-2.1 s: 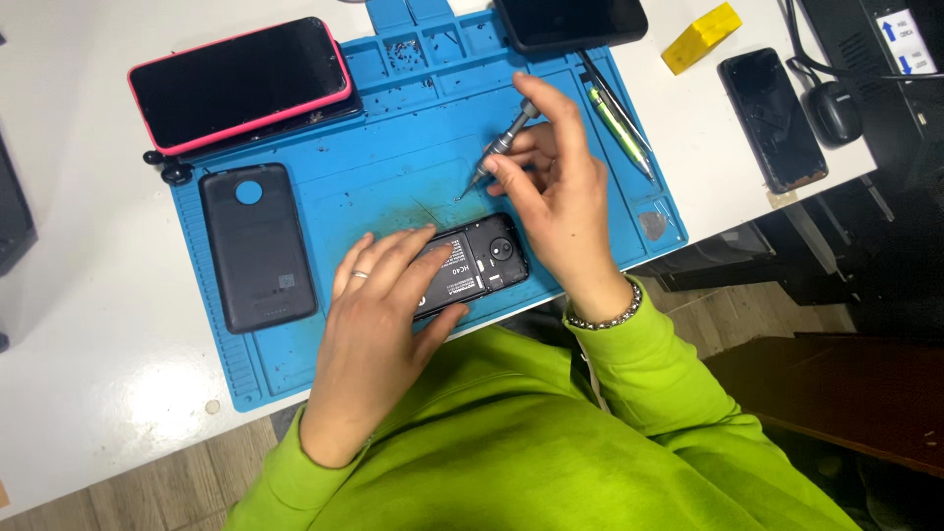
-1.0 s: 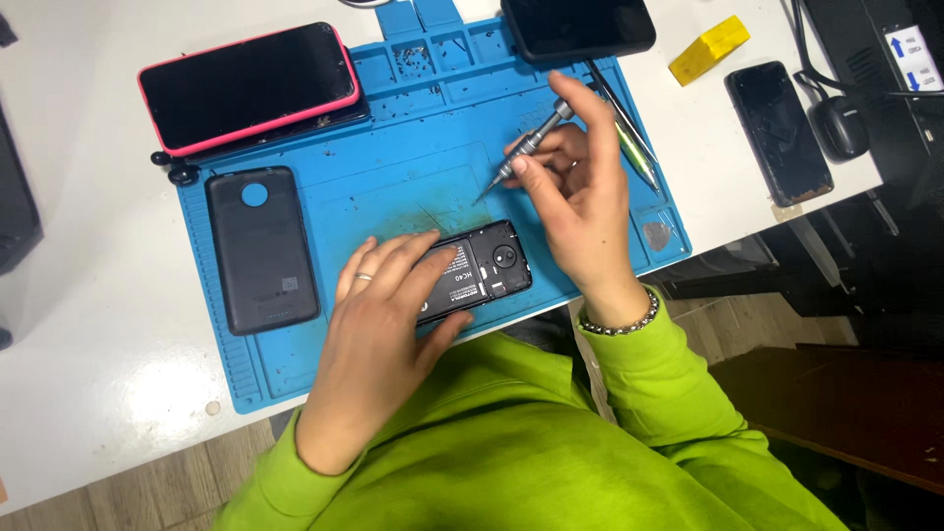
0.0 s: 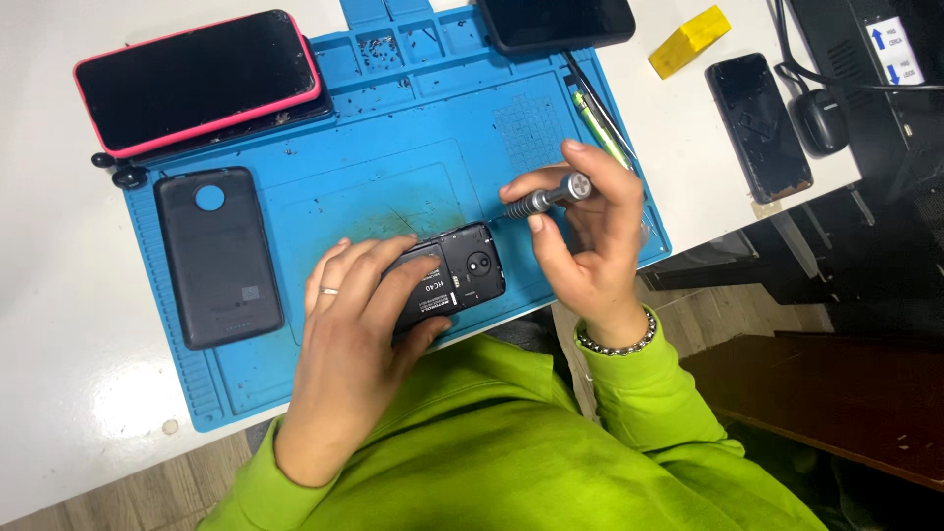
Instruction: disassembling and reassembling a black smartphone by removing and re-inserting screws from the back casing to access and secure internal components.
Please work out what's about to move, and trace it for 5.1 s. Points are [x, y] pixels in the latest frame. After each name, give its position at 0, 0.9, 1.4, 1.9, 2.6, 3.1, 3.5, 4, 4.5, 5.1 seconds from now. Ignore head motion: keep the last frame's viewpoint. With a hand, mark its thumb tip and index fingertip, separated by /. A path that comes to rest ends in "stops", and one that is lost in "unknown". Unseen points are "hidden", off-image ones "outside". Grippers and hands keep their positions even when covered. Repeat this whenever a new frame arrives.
silver precision screwdriver: [537, 202] [508, 205] [529, 157] [525, 162] [522, 164] [505, 186] stops
right hand: [535, 212]/[569, 152] [507, 217]/[522, 159] [521, 166]/[571, 100] [514, 172]/[564, 105] [509, 179]/[556, 108] [479, 207]/[527, 140] [480, 210]/[524, 140] [485, 211]/[515, 142] [505, 198]/[520, 139] [483, 205]/[522, 138]

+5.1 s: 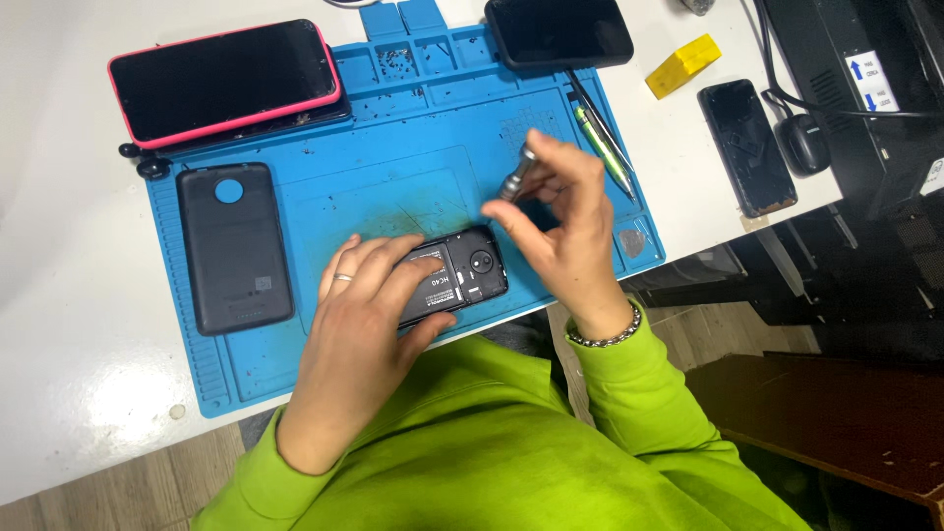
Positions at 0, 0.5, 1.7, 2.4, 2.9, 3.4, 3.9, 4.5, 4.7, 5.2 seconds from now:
silver precision screwdriver: [512, 183] [517, 186] [506, 188] [515, 175] [470, 138] [450, 147] [533, 199] [519, 238] [528, 249] [540, 280]
right hand: [491, 206]/[531, 144] [508, 207]/[537, 150] [505, 208]/[524, 154] [487, 198]/[538, 127] [452, 160]/[491, 82] [433, 165]/[464, 95] [517, 213]/[572, 146] [505, 253]/[548, 196] [512, 266]/[556, 208] [530, 296]/[565, 254]

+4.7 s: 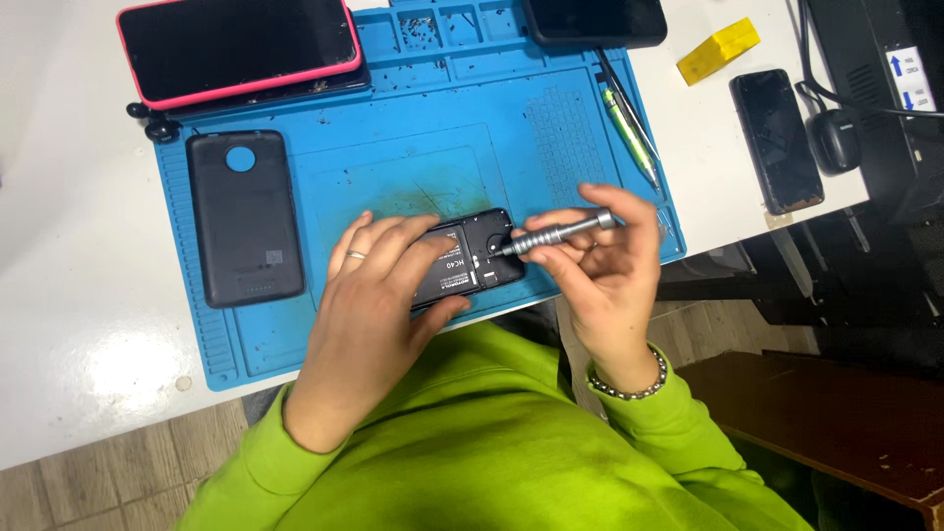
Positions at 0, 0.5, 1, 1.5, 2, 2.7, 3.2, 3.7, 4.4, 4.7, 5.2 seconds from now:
silver precision screwdriver: [552, 236] [561, 269] [559, 270] [548, 268] [504, 266] [506, 273] [501, 261] [509, 266] [506, 259] stops
right hand: [534, 253]/[585, 195] [550, 285]/[590, 244] [548, 287]/[589, 246] [532, 283]/[582, 218] [490, 286]/[513, 229] [501, 302]/[539, 252] [509, 283]/[528, 234] [501, 288]/[528, 249] [499, 285]/[538, 229] [485, 287]/[541, 232] [492, 289]/[542, 239]

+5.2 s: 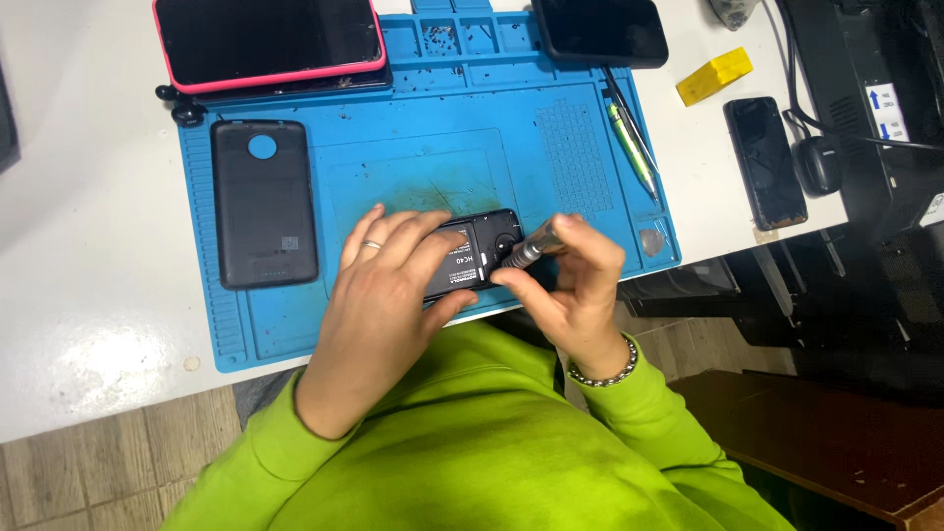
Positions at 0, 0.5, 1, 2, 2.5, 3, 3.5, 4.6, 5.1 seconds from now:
silver precision screwdriver: [525, 254] [528, 251] [527, 118] [533, 175] [529, 186] stops
right hand: [502, 283]/[555, 235] [501, 277]/[559, 227] [511, 144]/[555, 54] [512, 191]/[564, 117] [513, 196]/[559, 133] [507, 196]/[553, 132] [507, 197]/[553, 133] [512, 199]/[558, 136] [509, 208]/[560, 139]

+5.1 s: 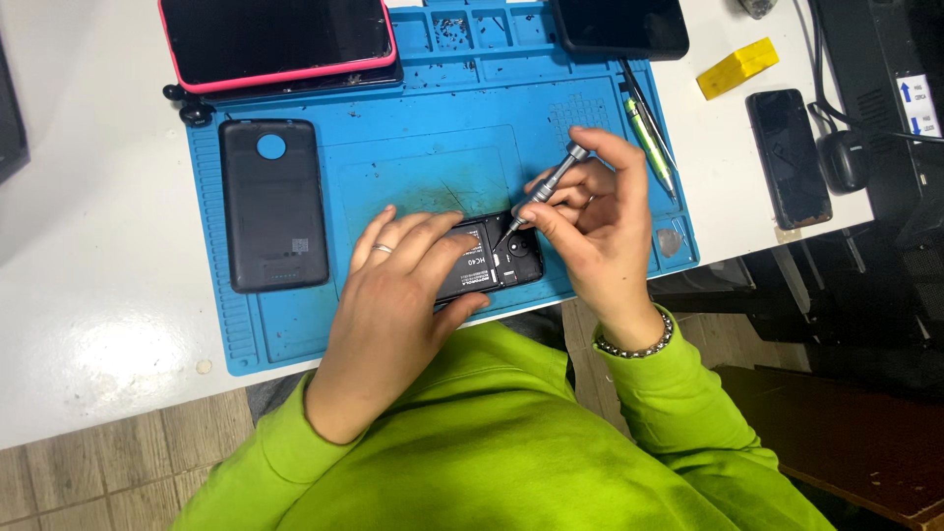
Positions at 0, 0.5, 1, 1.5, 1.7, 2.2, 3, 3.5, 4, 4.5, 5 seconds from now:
silver precision screwdriver: [541, 193] [541, 195] [534, 210] [523, 214] [528, 206] [524, 211] [514, 225] [506, 233] [521, 225] [521, 221] [643, 161]
right hand: [523, 210]/[577, 139] [521, 212]/[577, 141] [511, 231]/[572, 163] [523, 227]/[549, 172] [515, 233]/[558, 163] [520, 234]/[552, 176] [500, 246]/[532, 192] [488, 248]/[524, 201] [497, 247]/[545, 193] [518, 241]/[544, 182] [600, 178]/[702, 120]

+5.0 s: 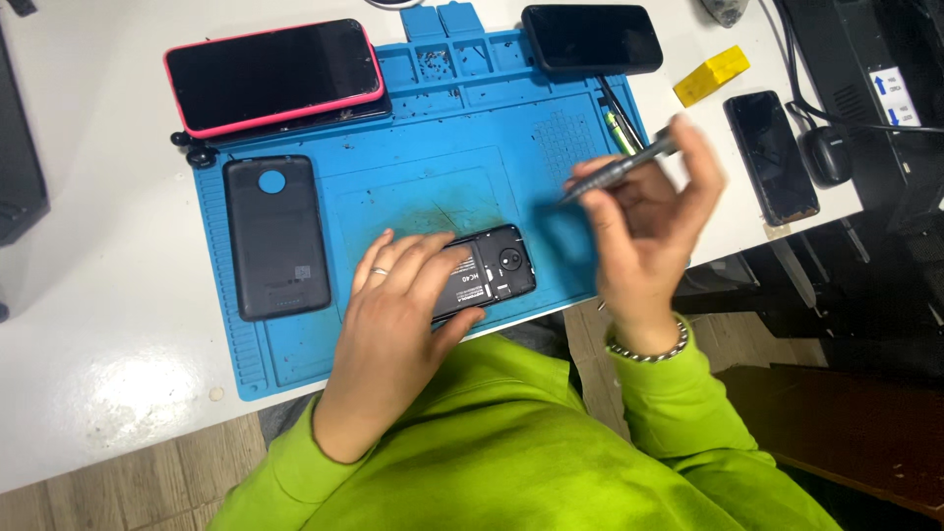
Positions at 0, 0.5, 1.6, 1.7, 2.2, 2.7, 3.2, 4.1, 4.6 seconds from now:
silver precision screwdriver: [615, 171] [641, 170] [571, 29] [539, 23] [501, 55] [501, 54] [536, 96] [558, 190] [557, 191]
right hand: [577, 189]/[664, 130] [617, 183]/[710, 127] [559, 40]/outside [531, 34]/[579, 4] [488, 73]/[527, 21] [489, 71]/[530, 11] [510, 122]/[562, 26] [540, 204]/[575, 131] [540, 203]/[571, 137]

